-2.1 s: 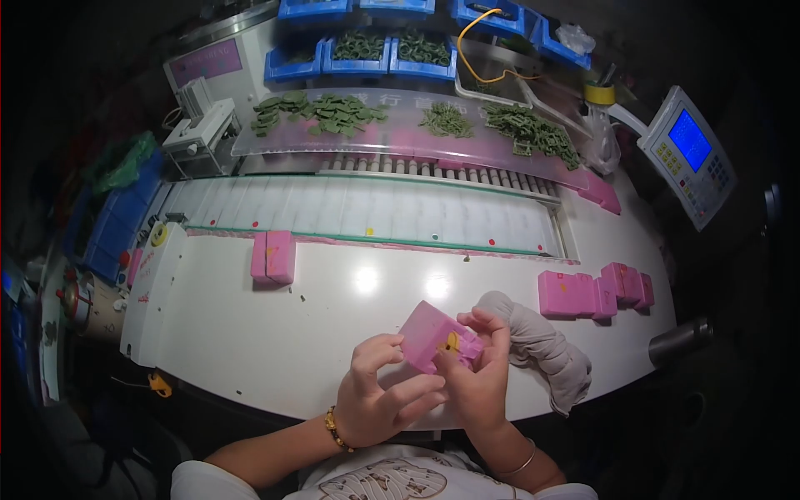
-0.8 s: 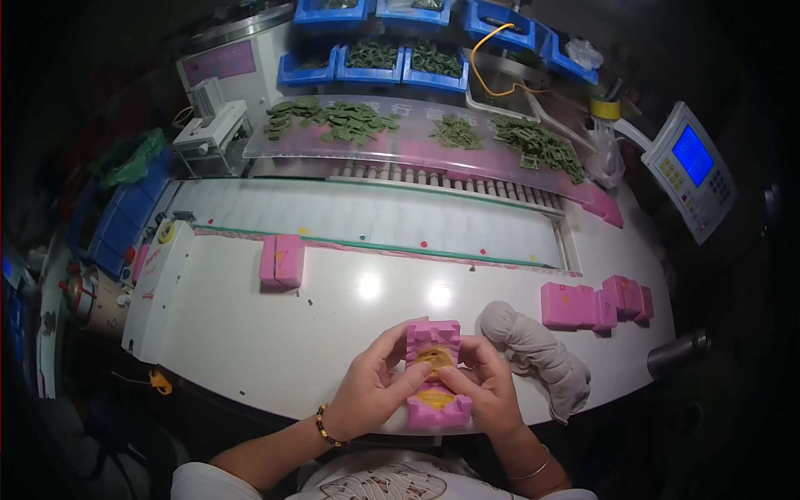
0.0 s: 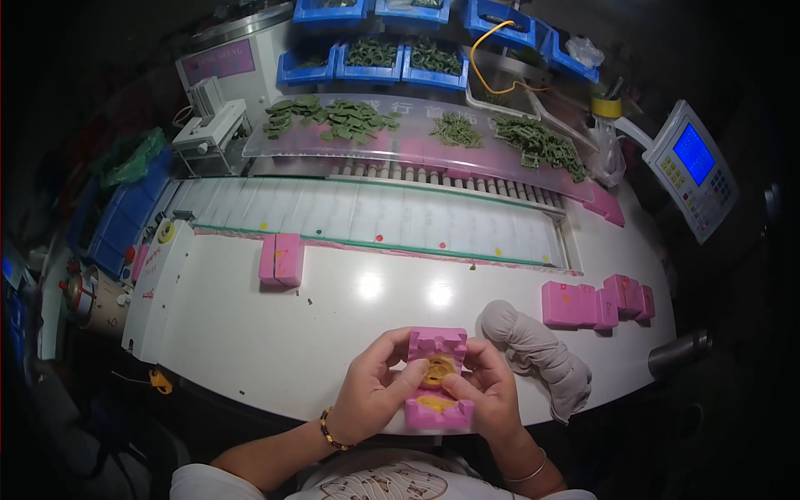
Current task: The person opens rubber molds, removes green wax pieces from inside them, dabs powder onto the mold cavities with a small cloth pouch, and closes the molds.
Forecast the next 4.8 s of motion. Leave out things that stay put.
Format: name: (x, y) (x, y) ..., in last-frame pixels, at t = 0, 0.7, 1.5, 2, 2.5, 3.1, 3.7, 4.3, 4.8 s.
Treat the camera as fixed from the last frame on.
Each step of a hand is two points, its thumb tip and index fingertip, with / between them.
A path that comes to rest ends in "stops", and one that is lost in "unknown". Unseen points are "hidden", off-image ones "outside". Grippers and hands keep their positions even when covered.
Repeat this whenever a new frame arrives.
pink rubber mold: (438, 377) (439, 385) (448, 374) (463, 412) (333, 217) (277, 182) (247, 186) (225, 181) (218, 190)
pink mold half with oval cavity: (268, 260) (268, 260) (268, 260) (268, 260) (268, 260) (268, 260) (283, 256) (312, 306) (312, 306)
pink mold half with insert socket: (290, 260) (290, 260) (290, 260) (290, 260) (290, 260) (290, 260) (294, 256) (329, 319) (329, 319)
left hand: (422, 366)/(423, 329) (429, 380)/(428, 330) (433, 395)/(432, 345) (431, 441)/(448, 390) (343, 241)/(319, 215) (285, 191)/(264, 179) (294, 273)/(281, 237) (278, 216)/(255, 187) (230, 205)/(208, 177)
right hand: (444, 380)/(446, 348) (445, 384)/(448, 352) (437, 401)/(452, 355) (486, 424)/(450, 380) (455, 373)/(473, 321) (448, 376)/(456, 346) (479, 375)/(490, 346) (545, 360)/(551, 345) (523, 370)/(520, 363)

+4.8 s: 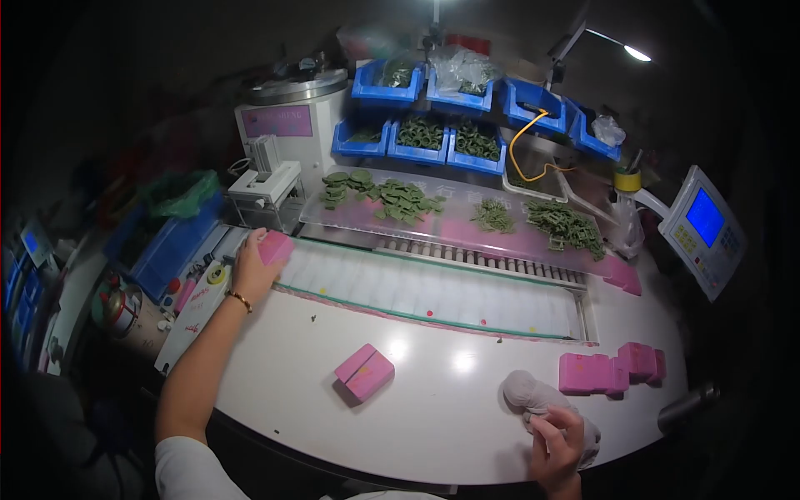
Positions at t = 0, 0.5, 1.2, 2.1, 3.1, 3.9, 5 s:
pink rubber mold: (274, 247) (313, 329) (329, 358) (296, 246) (258, 251) stops
pink mold half with oval cavity: (356, 365) (356, 365) (356, 365) (356, 365) (412, 382) (488, 409) (482, 412)
pink mold half with insert socket: (370, 376) (370, 376) (370, 376) (370, 376) (420, 396) (495, 426) (477, 428)
thin dark rubber band: (360, 367) (360, 367) (360, 367) (360, 367) (426, 374) (492, 411) (402, 400)
left hand: (281, 262)/(262, 231) (314, 348)/(305, 306) (314, 366)/(310, 327) (301, 259)/(289, 240) (417, 418)/(410, 360) (468, 451)/(463, 437) (423, 430)/(427, 369)
right hand: (537, 429)/(534, 423) (569, 412)/(568, 403) (681, 303)/(693, 290) (476, 456)/(477, 447) (457, 457)/(483, 416) (468, 446)/(496, 385) (479, 441)/(483, 409)

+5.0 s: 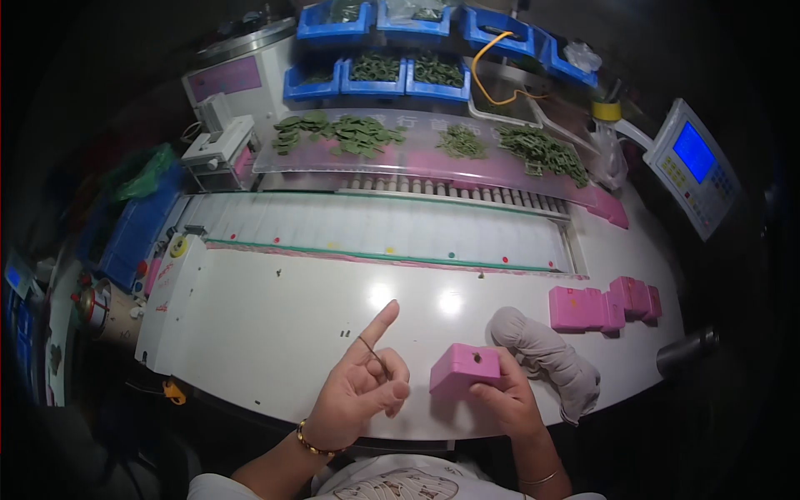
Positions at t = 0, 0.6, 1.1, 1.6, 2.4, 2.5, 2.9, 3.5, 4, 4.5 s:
pink mold half with oval cavity: (468, 359) (442, 365) (442, 362) (437, 340) (399, 322) stops
pink mold half with insert socket: (465, 376) (443, 380) (437, 380) (436, 390) (432, 388) (438, 389) (448, 395) (461, 354) (450, 379) (447, 387)
green wax ring: hidden hidden hidden (437, 383) (431, 385) (437, 387) (438, 398) (456, 367) (444, 391) (433, 395)
small yellow mold insert: hidden hidden hidden (437, 383) (432, 384) (436, 386) (438, 401) (456, 370) (443, 394) (432, 395)
thin dark rubber band: (372, 352) (390, 353) (397, 345) (404, 315) (356, 301) (351, 306) (424, 355) (409, 329) (424, 339) (414, 340)
left hand: (399, 387)/(400, 314) (422, 397)/(432, 353) (417, 376)/(425, 356) (416, 332)/(425, 328) (385, 317)/(389, 301) (389, 316)/(390, 296) (441, 369)/(444, 378) (439, 349)/(443, 336) (439, 349)/(444, 357) (439, 352)/(448, 367)
right hand: (469, 392)/(469, 355) (464, 388)/(473, 359) (453, 393)/(446, 377) (453, 420)/(455, 418) (434, 411)/(453, 368) (445, 409)/(458, 366) (457, 417)/(465, 366) (450, 386)/(460, 359) (436, 419)/(434, 370) (429, 425)/(432, 386)

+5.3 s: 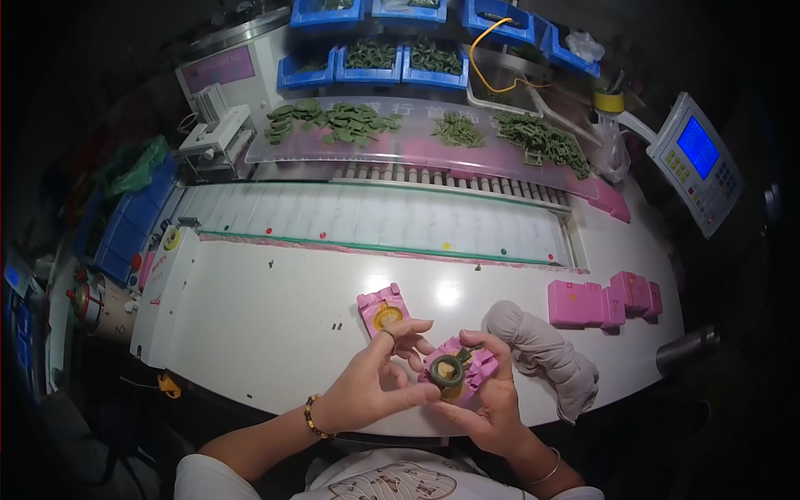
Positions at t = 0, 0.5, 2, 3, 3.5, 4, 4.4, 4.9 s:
pink mold half with insert socket: (459, 370) (458, 380) (443, 368) stops
green wax ring: (446, 371) (438, 364) (472, 341) (454, 341) (450, 355) (443, 351) (426, 342) (446, 360)
small yellow mold insert: (445, 370) (431, 365) hidden hidden (391, 319) stops
thin dark rubber band: (388, 335) (397, 355) (395, 344) (392, 332) (400, 347) (400, 338) (383, 327) (390, 352)
left hand: (429, 374)/(433, 335) (425, 381)/(434, 350) (423, 378)/(433, 332) (443, 363)/(435, 344) (440, 367)/(438, 354) (442, 373)/(436, 353) (422, 348)/(425, 335) (422, 369)/(429, 356)
right hand: (434, 411)/(436, 379) (430, 416)/(434, 385) (474, 365)/(474, 363) (456, 365)/(471, 355) (447, 380)/(461, 367) (446, 384)/(453, 371) (471, 356)/(478, 344) (453, 371)/(455, 352)

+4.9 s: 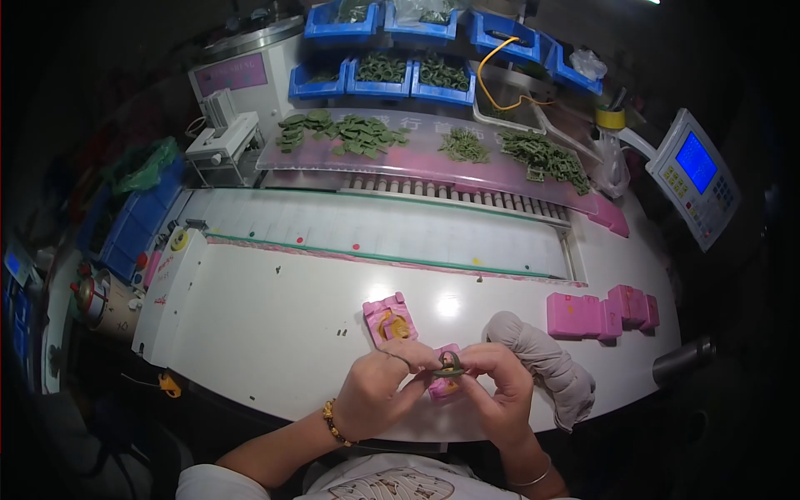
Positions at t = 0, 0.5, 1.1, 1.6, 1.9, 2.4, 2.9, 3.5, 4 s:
thin dark rubber band: (395, 357) (397, 352) (402, 350) (407, 348) (416, 357) (399, 355) (406, 368) (369, 348) (341, 332)
left hand: (425, 375)/(433, 361) (434, 373)/(440, 355) (431, 375)/(439, 364) (437, 375)/(442, 361) (433, 382)/(437, 372) (420, 366)/(431, 354) (428, 396)/(432, 379) (132, 185)/(136, 186) (380, 361)/(371, 341)
right hand: (455, 377)/(458, 359) (456, 378)/(459, 363) (452, 387)/(452, 371) (465, 378)/(468, 364) (463, 391)/(452, 372) (463, 382)/(462, 366) (456, 377)/(458, 367) (451, 372)/(449, 357) (495, 378)/(501, 365)

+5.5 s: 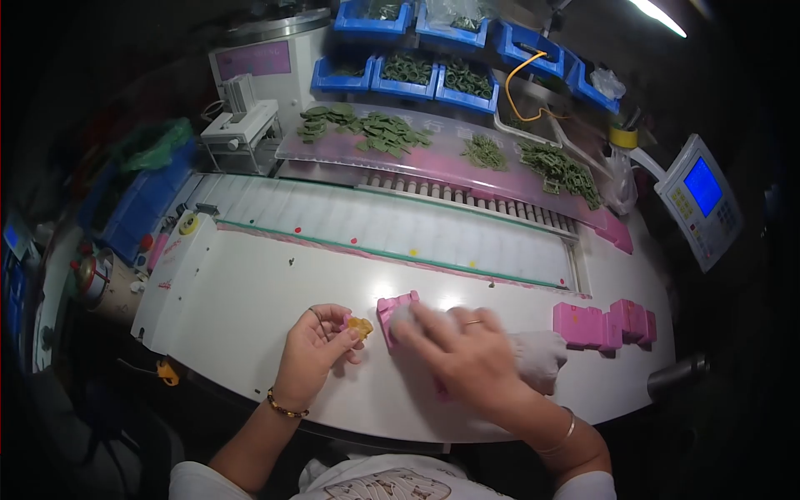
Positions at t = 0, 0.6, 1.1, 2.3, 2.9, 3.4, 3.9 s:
pink mold half with insert socket: (444, 386) (444, 386) (444, 386) (444, 386) (459, 383) (458, 394) (452, 406)
gray cloth powder pouch: (500, 352) (488, 334) (489, 328) (539, 351) stops
small yellow mold insert: (360, 327) (363, 328) (379, 329) (437, 367) (453, 386) (448, 401) (447, 420)
thin dark rubber band: hidden hidden hidden (394, 341) (411, 376) (406, 364) (417, 379)
left hand: (353, 332)/(346, 313) (351, 326)/(349, 315) (368, 324)/(367, 317) (434, 384)/(425, 357) (444, 405)/(443, 384) (443, 406)/(439, 370) (442, 412)/(448, 382)
right hand: (443, 350)/(412, 317) (429, 349)/(397, 322) (441, 344)/(406, 310) (470, 411)/(484, 345) (451, 406)/(464, 354) (451, 413)/(469, 364) (439, 430)/(451, 383)

